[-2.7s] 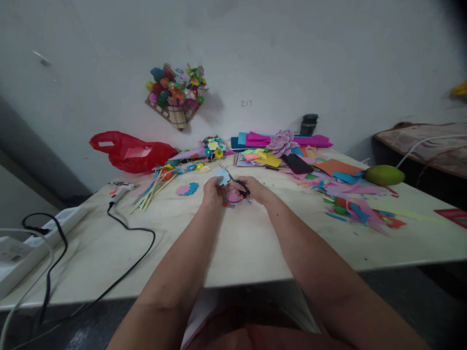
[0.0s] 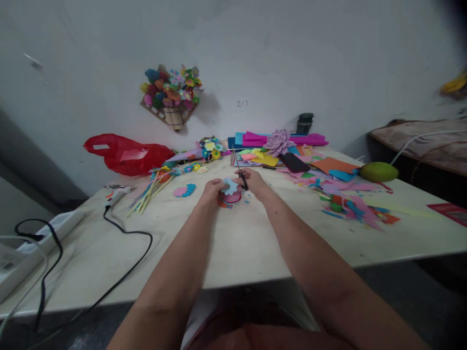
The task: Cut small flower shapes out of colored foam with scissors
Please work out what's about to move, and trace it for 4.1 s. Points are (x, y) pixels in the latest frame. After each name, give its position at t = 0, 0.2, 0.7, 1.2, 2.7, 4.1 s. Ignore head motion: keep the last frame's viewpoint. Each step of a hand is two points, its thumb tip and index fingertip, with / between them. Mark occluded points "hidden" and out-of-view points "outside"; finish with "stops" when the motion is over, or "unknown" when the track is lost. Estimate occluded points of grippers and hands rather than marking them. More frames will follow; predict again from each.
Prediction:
black-handled scissors: (241, 173) (240, 173) (241, 172) (237, 178) (231, 182) (231, 184)
light blue foam flower: (231, 186) (232, 189) (229, 182) (222, 179) (219, 178) (217, 179)
left hand: (229, 186)/(223, 187) (232, 189)/(227, 189) (229, 184)/(225, 183) (223, 181)/(219, 180) (219, 180)/(216, 178) (217, 181)/(215, 178)
right hand: (232, 180)/(235, 174) (234, 182)/(235, 174) (235, 181)/(236, 175) (230, 184)/(232, 182) (228, 187)/(235, 193) (229, 188)/(232, 191)

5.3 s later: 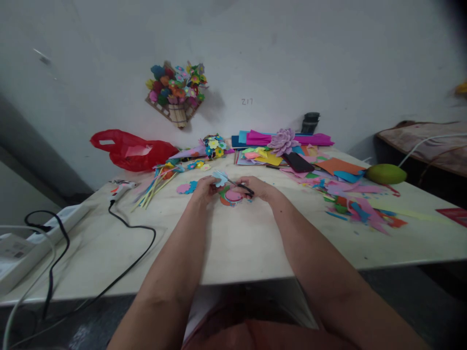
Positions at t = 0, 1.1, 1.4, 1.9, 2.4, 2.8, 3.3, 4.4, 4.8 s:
light blue foam flower: (220, 179) (220, 179) (219, 178) (223, 175) stops
right hand: (232, 192)/(234, 189) (233, 190)/(233, 188) (232, 189)/(232, 187) (231, 184)/(232, 183) (231, 179)/(233, 182) (229, 178)/(231, 180) (228, 179)/(231, 180) stops

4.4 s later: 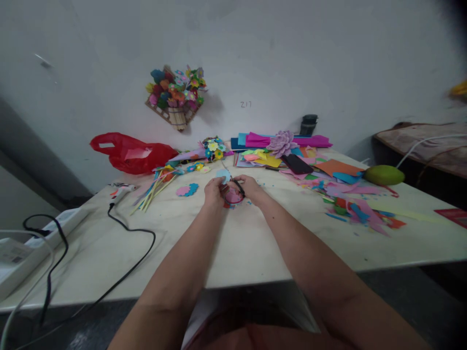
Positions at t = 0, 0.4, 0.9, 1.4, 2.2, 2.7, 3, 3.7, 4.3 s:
black-handled scissors: (233, 180) (234, 179) (233, 180) (240, 177) (243, 175) (243, 175) (238, 179) (234, 181) (234, 182)
light blue foam flower: (225, 177) (225, 177) (225, 177) (225, 178) (234, 184) (225, 178) (220, 175) stops
left hand: (224, 179)/(220, 179) (225, 178)/(221, 180) (224, 178)/(221, 179) (224, 179)/(219, 181) (235, 187)/(231, 186) (225, 179)/(218, 182) (220, 177)/(215, 180) (219, 177)/(216, 176) (219, 178)/(217, 176)
right hand: (226, 184)/(231, 181) (226, 184)/(231, 181) (226, 184)/(231, 182) (233, 182)/(238, 179) (238, 182)/(240, 174) (237, 182)/(239, 178) (232, 182)/(236, 186) (230, 185)/(235, 192) (231, 187)/(236, 192)

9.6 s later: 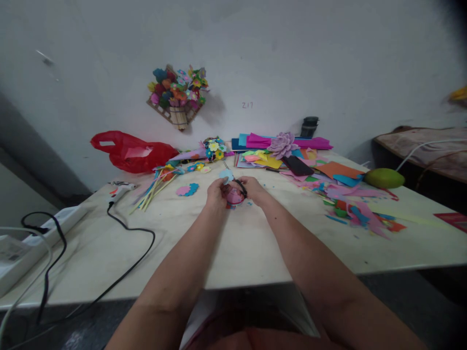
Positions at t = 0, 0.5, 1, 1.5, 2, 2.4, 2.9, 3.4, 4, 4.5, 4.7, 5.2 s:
black-handled scissors: (235, 180) (235, 181) (237, 181) (238, 179) (245, 175) (243, 176) (243, 179) (237, 182) stops
light blue foam flower: (227, 177) (225, 178) (224, 179) (227, 182) (234, 188) (232, 182) (225, 179) (219, 177) stops
left hand: (226, 179)/(224, 178) (225, 179)/(221, 179) (222, 179)/(219, 179) (226, 183)/(222, 182) (234, 189)/(230, 187) (232, 185)/(227, 184) (225, 181)/(220, 182) stops
right hand: (227, 184)/(233, 186) (227, 186)/(233, 187) (229, 186)/(235, 186) (233, 183)/(237, 187) (240, 184)/(240, 176) (237, 185)/(239, 177) (238, 187)/(239, 182) (234, 187)/(238, 192) (234, 188)/(239, 199) stops

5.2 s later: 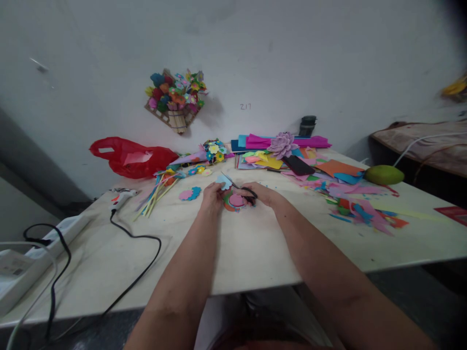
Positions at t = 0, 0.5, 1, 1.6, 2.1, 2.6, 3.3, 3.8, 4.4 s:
right hand: (236, 193)/(242, 199) (236, 193)/(242, 198) (237, 193)/(243, 199) (238, 195)/(245, 199) (239, 196)/(244, 199) (238, 194)/(241, 195) (235, 191)/(239, 192) stops

